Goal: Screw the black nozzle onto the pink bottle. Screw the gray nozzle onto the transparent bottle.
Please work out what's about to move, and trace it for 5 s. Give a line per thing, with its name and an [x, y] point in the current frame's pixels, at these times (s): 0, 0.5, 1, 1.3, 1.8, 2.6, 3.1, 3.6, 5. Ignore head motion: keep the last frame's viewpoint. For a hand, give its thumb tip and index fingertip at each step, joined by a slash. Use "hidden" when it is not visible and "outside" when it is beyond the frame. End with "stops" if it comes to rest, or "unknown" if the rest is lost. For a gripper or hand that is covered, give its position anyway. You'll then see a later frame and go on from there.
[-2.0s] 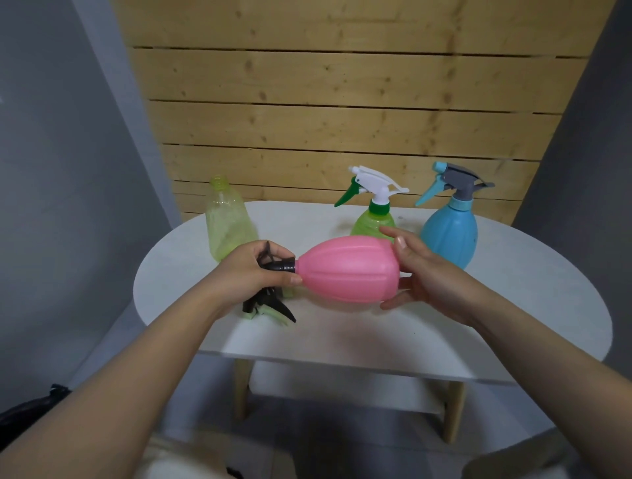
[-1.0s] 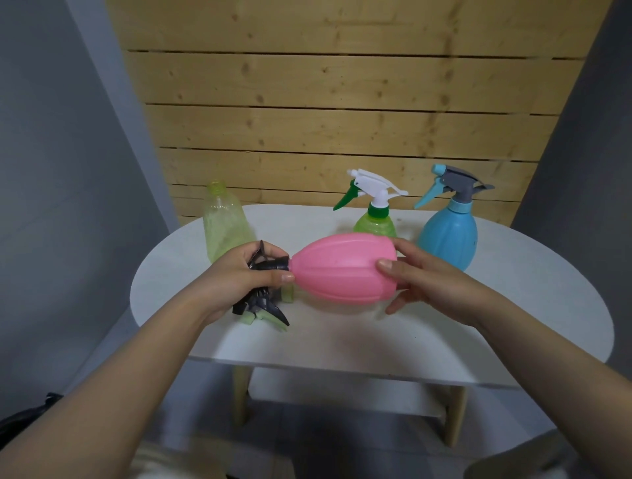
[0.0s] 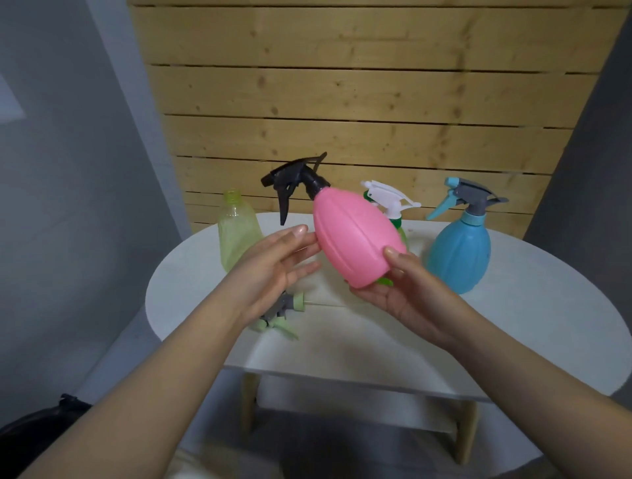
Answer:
pink bottle: [357, 237] [313, 227] [319, 252] [316, 251] stops
black spray nozzle: [294, 178] [283, 158] [306, 192] stops
transparent yellowish bottle: [239, 233] [239, 233] [239, 233] [239, 233] [239, 233] [239, 233] [235, 240] [372, 254] [456, 287]
gray spray nozzle with pale green trigger: [278, 310] [278, 310] [278, 310] [278, 310] [283, 297] [147, 291] [146, 294] [228, 296] [274, 265]
left hand: [304, 231]/[316, 228] [331, 226]/[290, 189] [335, 259]/[301, 217] [333, 260]/[288, 222] [306, 298]/[285, 302] [212, 293]/[192, 282] [217, 293]/[205, 277] [278, 286]/[267, 270] [288, 258]/[274, 245]
right hand: [378, 253]/[371, 235] [354, 270]/[372, 241] [359, 280]/[371, 254] [357, 281]/[367, 257] [339, 289]/[342, 274] [224, 247]/[272, 216] [210, 248]/[245, 219] [348, 272]/[380, 220] [440, 306]/[446, 242]

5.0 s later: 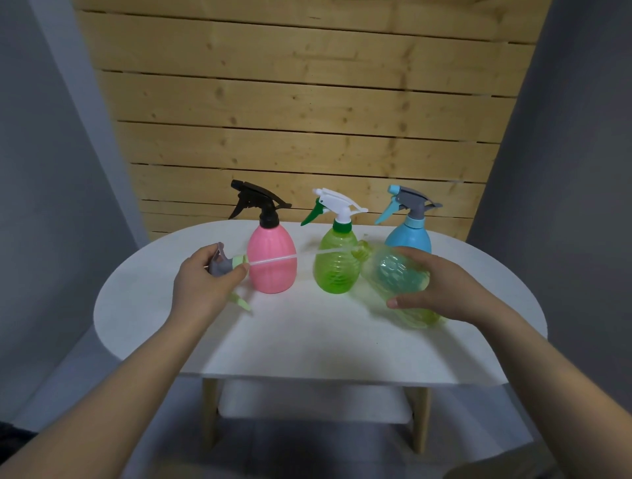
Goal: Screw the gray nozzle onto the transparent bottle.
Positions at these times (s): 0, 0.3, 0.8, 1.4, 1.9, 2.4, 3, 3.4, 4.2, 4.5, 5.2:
transparent yellowish bottle: [400, 283] [397, 290] [370, 305] [375, 323] [381, 338] [332, 290] [334, 288] [333, 294] [327, 292] [329, 291] [325, 284]
gray spray nozzle with pale green trigger: [221, 267] [221, 263] [275, 281] [285, 298] [287, 306] [244, 297] [244, 290] [241, 292] [238, 287] stops
left hand: [244, 263]/[230, 251] [247, 260]/[227, 233] [306, 284]/[294, 249] [312, 312]/[319, 270] [314, 320]/[320, 278] [273, 289]/[272, 272] [278, 293]/[271, 278] [275, 301]/[269, 282] [268, 297]/[265, 280] stops
right hand: [385, 301]/[391, 244] [386, 311]/[384, 254] [360, 323]/[354, 271] [363, 333]/[345, 293] [364, 328]/[340, 311] [365, 296]/[357, 258] [369, 265]/[354, 259] [372, 262]/[357, 291] [366, 287]/[353, 260] [364, 275]/[349, 272] [367, 289]/[352, 255]

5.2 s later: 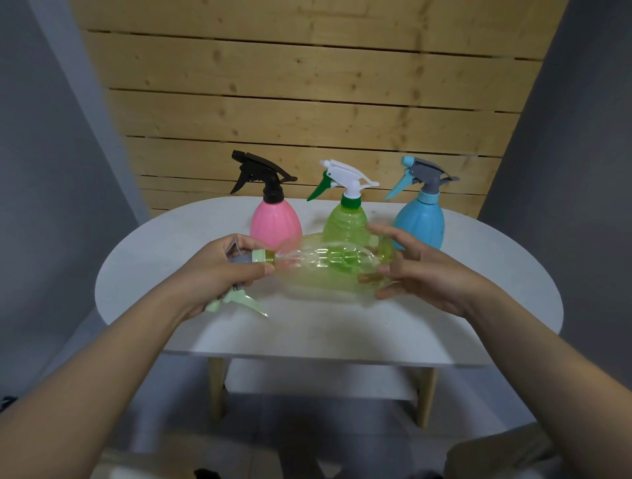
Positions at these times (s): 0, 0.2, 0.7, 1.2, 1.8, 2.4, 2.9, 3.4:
transparent yellowish bottle: [333, 262] [343, 274] [336, 270] [333, 265] [338, 275] [316, 232] [219, 226] [211, 231]
gray spray nozzle with pale green trigger: [239, 261] [245, 269] [241, 266] [237, 265] [237, 269] [233, 151] [147, 133] [185, 157]
left hand: [274, 272]/[266, 254] [283, 289]/[275, 260] [275, 282]/[270, 259] [272, 276]/[267, 259] [273, 286]/[266, 265] [271, 238]/[281, 224] [233, 217]/[201, 201] [223, 231]/[186, 204]
right hand: [378, 267]/[361, 231] [382, 238]/[368, 278] [375, 264]/[362, 245] [375, 258]/[358, 239] [375, 256]/[359, 269] [344, 239]/[316, 238] [262, 278]/[279, 248] [270, 276]/[271, 266]

